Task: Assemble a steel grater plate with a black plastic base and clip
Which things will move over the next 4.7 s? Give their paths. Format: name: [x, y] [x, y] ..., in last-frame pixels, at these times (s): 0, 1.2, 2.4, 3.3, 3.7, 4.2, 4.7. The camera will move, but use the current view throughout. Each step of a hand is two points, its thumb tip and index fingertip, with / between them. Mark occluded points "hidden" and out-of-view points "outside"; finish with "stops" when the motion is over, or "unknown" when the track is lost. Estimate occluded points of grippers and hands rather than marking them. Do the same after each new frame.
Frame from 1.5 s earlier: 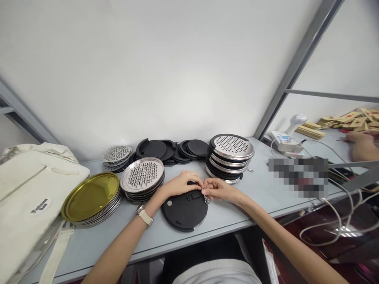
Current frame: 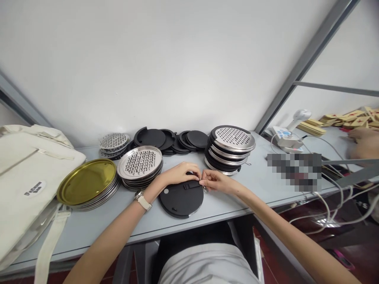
round black plastic base: [181, 196] [180, 196] [191, 192] stops
small metal clip: [204, 186] [203, 178] [184, 162] [185, 167] hidden hidden hidden
left hand: [201, 179]/[201, 181] [191, 207]/[204, 173] [197, 174]/[178, 172] [181, 168]/[185, 168] stops
right hand: [200, 183]/[206, 184] [206, 182]/[208, 188] [189, 161]/[185, 163] [190, 164]/[186, 169] [187, 163]/[188, 171] [185, 162]/[185, 170] [181, 161]/[183, 168]

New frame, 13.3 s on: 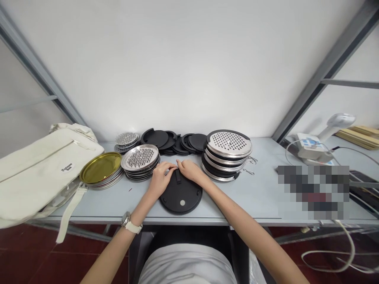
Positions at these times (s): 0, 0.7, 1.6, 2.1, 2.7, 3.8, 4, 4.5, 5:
right hand: [177, 161]/[181, 170] [175, 160]/[180, 171] [175, 161]/[180, 171] [175, 161]/[181, 171] [177, 164]/[176, 163] [178, 164]/[178, 165] [178, 166]/[176, 162] [178, 163]/[179, 165] [177, 163]/[179, 166]

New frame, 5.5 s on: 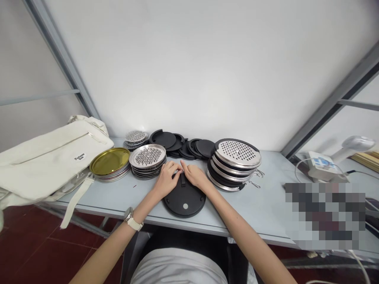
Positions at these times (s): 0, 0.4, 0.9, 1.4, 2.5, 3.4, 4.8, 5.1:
right hand: [183, 171]/[180, 161] [182, 166]/[182, 167] [184, 167]/[183, 166] [184, 168]/[184, 168] [183, 165]/[185, 172] [183, 165]/[185, 172] [182, 167]/[181, 165] [181, 165]/[183, 170]

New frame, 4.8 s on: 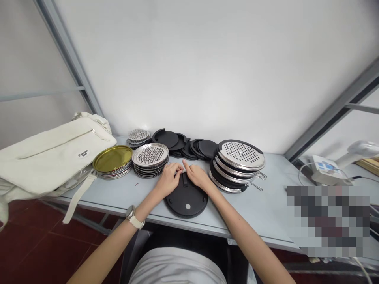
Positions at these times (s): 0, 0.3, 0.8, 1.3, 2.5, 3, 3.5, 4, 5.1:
right hand: [184, 166]/[184, 164] [183, 164]/[185, 170] [184, 165]/[188, 175] [184, 166]/[187, 174] [187, 169]/[184, 165] [188, 170]/[184, 164] [185, 166]/[186, 169] [183, 165]/[187, 175] [182, 163]/[187, 176]

